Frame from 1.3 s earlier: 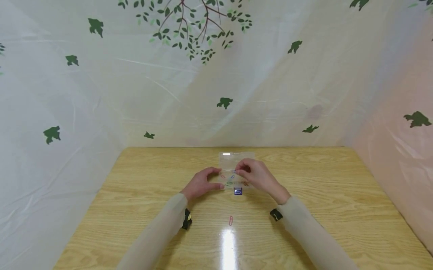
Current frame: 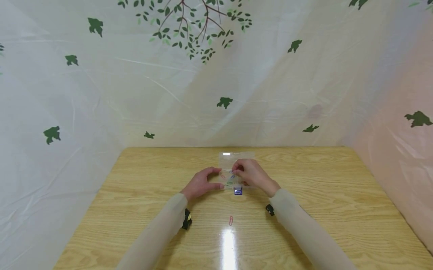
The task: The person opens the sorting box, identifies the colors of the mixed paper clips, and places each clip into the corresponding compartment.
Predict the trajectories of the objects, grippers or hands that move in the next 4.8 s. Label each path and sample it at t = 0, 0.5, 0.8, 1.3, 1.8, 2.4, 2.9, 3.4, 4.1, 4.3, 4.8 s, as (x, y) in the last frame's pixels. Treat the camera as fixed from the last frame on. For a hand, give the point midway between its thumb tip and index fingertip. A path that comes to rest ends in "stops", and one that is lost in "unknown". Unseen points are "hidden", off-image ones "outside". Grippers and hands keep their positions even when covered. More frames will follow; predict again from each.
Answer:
right hand: (234, 172) (234, 172) (234, 173) (236, 176) (234, 188) (231, 203) (227, 216) (227, 219) (231, 221) stops

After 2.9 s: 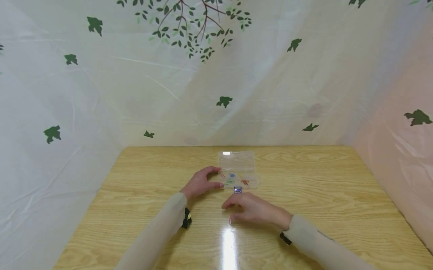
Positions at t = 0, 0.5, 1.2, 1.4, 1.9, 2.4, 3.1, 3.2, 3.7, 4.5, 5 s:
pinkish-red paper clip: (230, 220) (230, 220) (230, 220) (230, 221) (230, 221) (233, 213) (234, 198) (234, 196) (232, 187) (226, 173) (223, 170)
right hand: (227, 215) (227, 218) (231, 220) (231, 221) (232, 220) (234, 210) (235, 197) (235, 196) (234, 188) (229, 174) (226, 170)

